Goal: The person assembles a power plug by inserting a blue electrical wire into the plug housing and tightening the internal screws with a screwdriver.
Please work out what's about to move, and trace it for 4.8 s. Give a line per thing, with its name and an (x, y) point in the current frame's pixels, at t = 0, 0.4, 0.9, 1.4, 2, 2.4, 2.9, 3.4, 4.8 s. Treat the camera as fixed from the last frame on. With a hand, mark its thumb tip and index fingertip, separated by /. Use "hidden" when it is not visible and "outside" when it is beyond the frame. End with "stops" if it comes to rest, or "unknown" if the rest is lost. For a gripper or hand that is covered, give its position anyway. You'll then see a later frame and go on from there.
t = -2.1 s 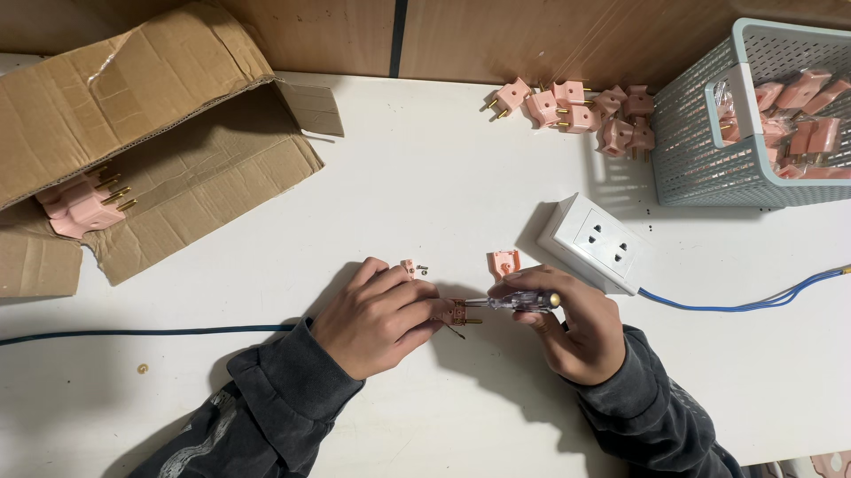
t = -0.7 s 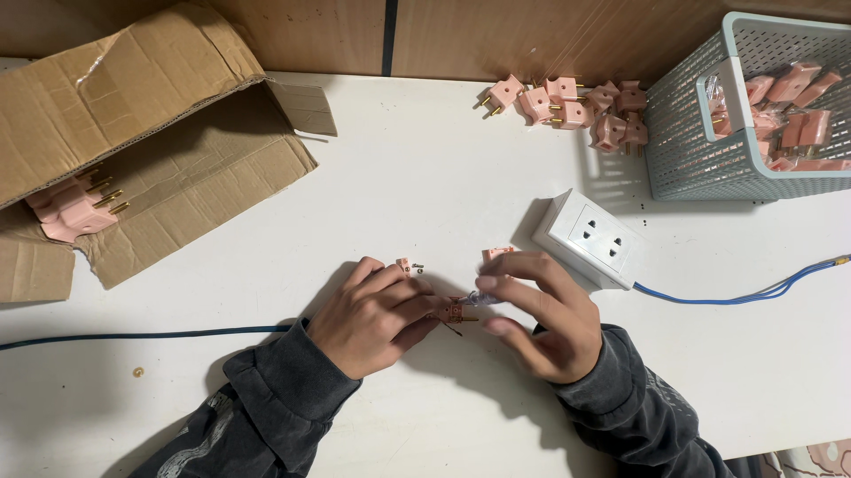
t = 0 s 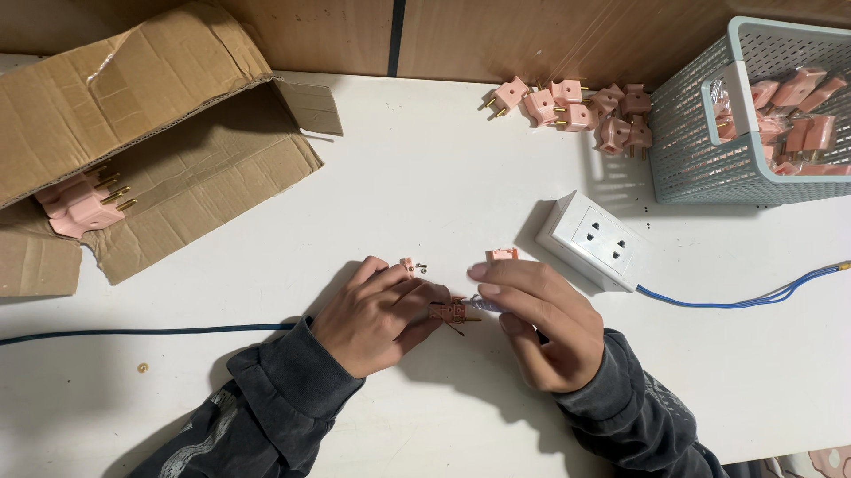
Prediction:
clear-handled tester screwdriver: (484, 303) (481, 306) (477, 304) (480, 307) (483, 305) (480, 307) (480, 304) (486, 305) (532, 261)
dark blue electrical cable: (173, 331) (172, 331) (173, 330) (174, 330) (171, 331) (172, 331) (171, 331) (172, 331) (151, 334)
left hand: (444, 316)/(440, 303) (440, 316)/(437, 298) (437, 317)/(443, 307) (440, 316)/(436, 295) (431, 311)/(438, 294) (443, 313)/(440, 295) (439, 313)/(435, 299) (446, 313)/(437, 298) (444, 317)/(439, 321)
right hand: (504, 312)/(479, 294) (488, 311)/(492, 291) (508, 314)/(483, 302) (484, 315)/(493, 296) (493, 311)/(501, 293) (484, 315)/(491, 293) (516, 309)/(486, 297) (491, 311)/(503, 297) (465, 319)/(468, 306)

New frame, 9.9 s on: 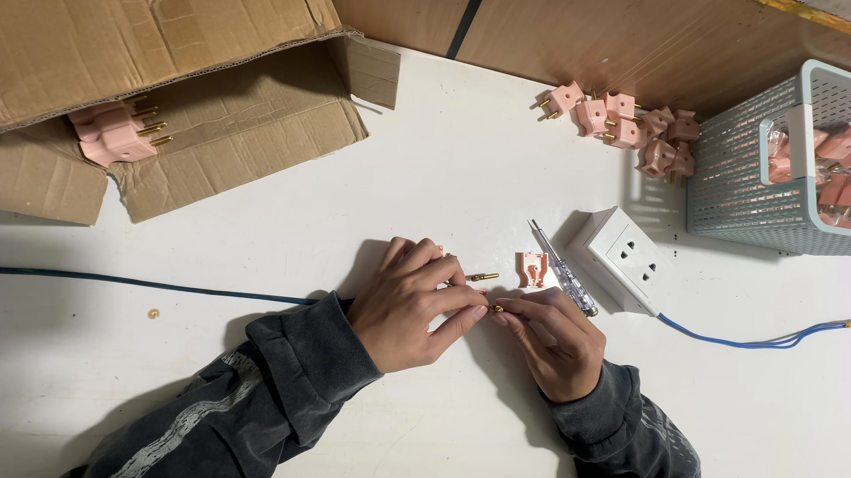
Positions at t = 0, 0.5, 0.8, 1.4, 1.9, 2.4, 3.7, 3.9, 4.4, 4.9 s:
dark blue electrical cable: (173, 287) (176, 288) (176, 288) (179, 288) (193, 289) (213, 288) (224, 288) (221, 289) (215, 289) (214, 288)
left hand: (484, 307)/(476, 311) (478, 306)/(469, 311) (479, 300)/(476, 296) (482, 300)/(468, 303) (476, 299)/(480, 293) (468, 298)/(493, 293) (469, 309)/(481, 307) (479, 318)/(484, 310) stops
right hand: (501, 316)/(504, 306) (498, 314)/(495, 303) (497, 312)/(494, 302) (495, 312)/(492, 301) (495, 311)/(492, 300) (490, 311)/(489, 303) (504, 321)/(494, 319) stops

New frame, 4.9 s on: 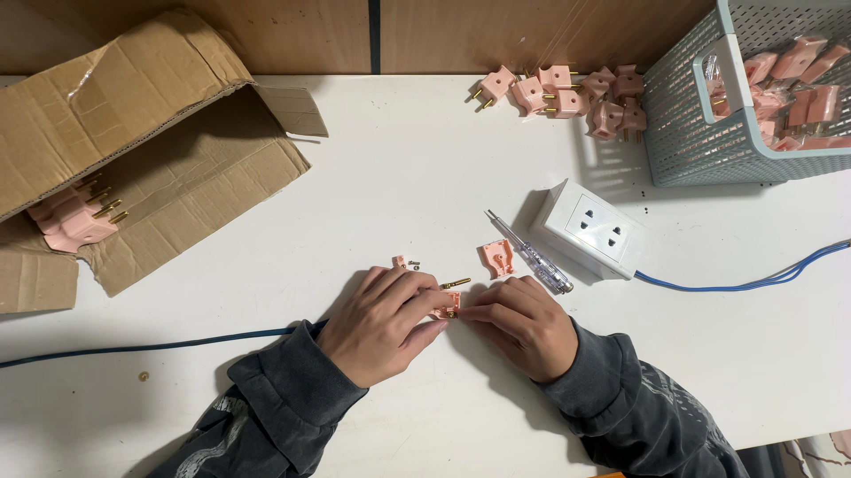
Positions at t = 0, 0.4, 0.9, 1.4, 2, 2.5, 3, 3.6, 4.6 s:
clear-handled tester screwdriver: (531, 252) (531, 252) (532, 259) (557, 270) (519, 303) (512, 317) (468, 312) (467, 310) (462, 318)
pink plug cover half: (499, 258) (499, 258) (499, 258) (491, 267) (483, 267) stops
right hand: (468, 316)/(464, 317) (471, 316)/(465, 318) (530, 280)/(541, 258) (557, 283)/(563, 263) (527, 314)/(508, 289) (520, 329)/(499, 308) (493, 327)/(463, 309) (475, 342)/(458, 318) (498, 335)/(470, 323)

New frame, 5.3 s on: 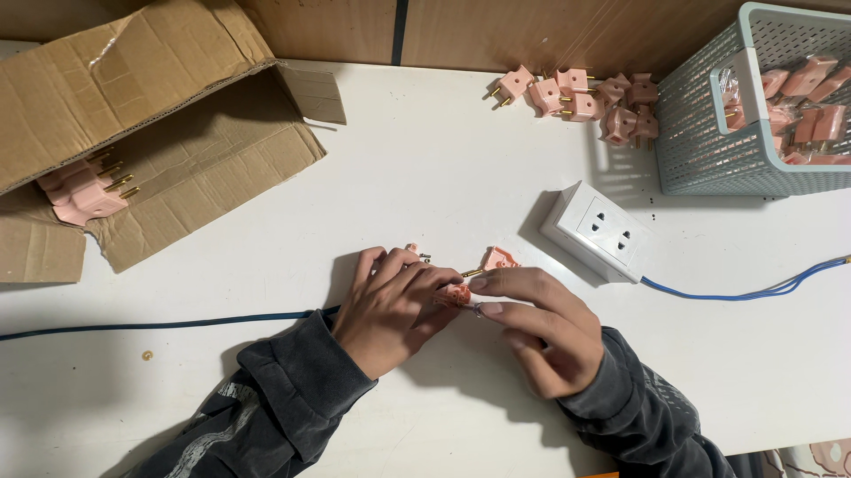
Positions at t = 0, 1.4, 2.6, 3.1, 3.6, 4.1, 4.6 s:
clear-handled tester screwdriver: (479, 309) (477, 307) (484, 303) (517, 307) (524, 239) (535, 234) (535, 234)
dark blue electrical cable: (173, 324) (175, 323) (167, 325) (154, 328) (165, 324) (171, 323) (172, 324)
left hand: (463, 301)/(454, 285) (463, 310)/(454, 302) (465, 309)/(456, 299) (459, 313)/(462, 279) (458, 307)/(460, 269) (457, 307)/(460, 266) (457, 300)/(460, 280)
right hand: (521, 320)/(490, 311) (492, 320)/(469, 306) (492, 303)/(496, 296) (535, 318)/(525, 313) (537, 257)/(535, 247) (477, 272)/(477, 265) (477, 286)/(475, 282)

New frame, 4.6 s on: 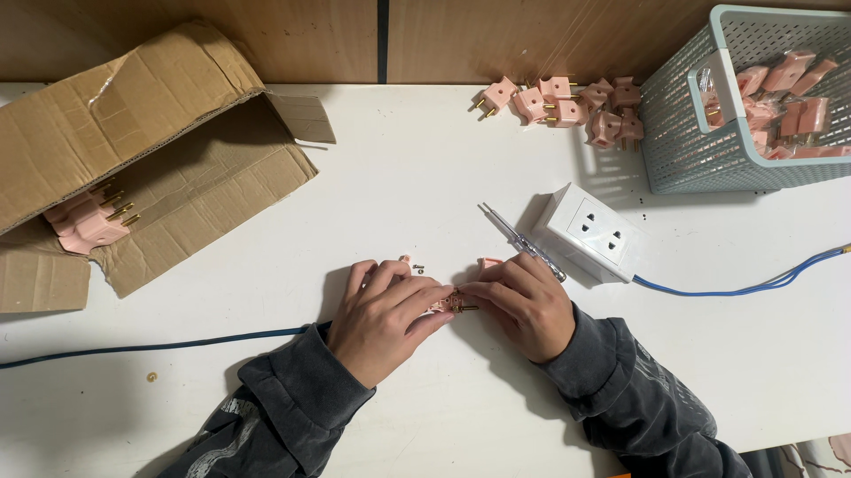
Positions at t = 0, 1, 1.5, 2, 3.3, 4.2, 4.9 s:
clear-handled tester screwdriver: (523, 243) (523, 243) (523, 243) (530, 246) (565, 253) (501, 292) (496, 306)
left hand: (451, 309)/(452, 289) (421, 289)/(427, 262) (407, 275)/(408, 246) (465, 315)/(466, 283) (456, 310)/(452, 292) (458, 311)/(446, 291) (454, 304)/(452, 289)
right hand: (470, 294)/(467, 291) (485, 295)/(471, 289) (492, 290)/(479, 282) (533, 266)/(532, 243) (574, 274)/(591, 263) (532, 303)/(517, 285) (514, 323)/(503, 297)

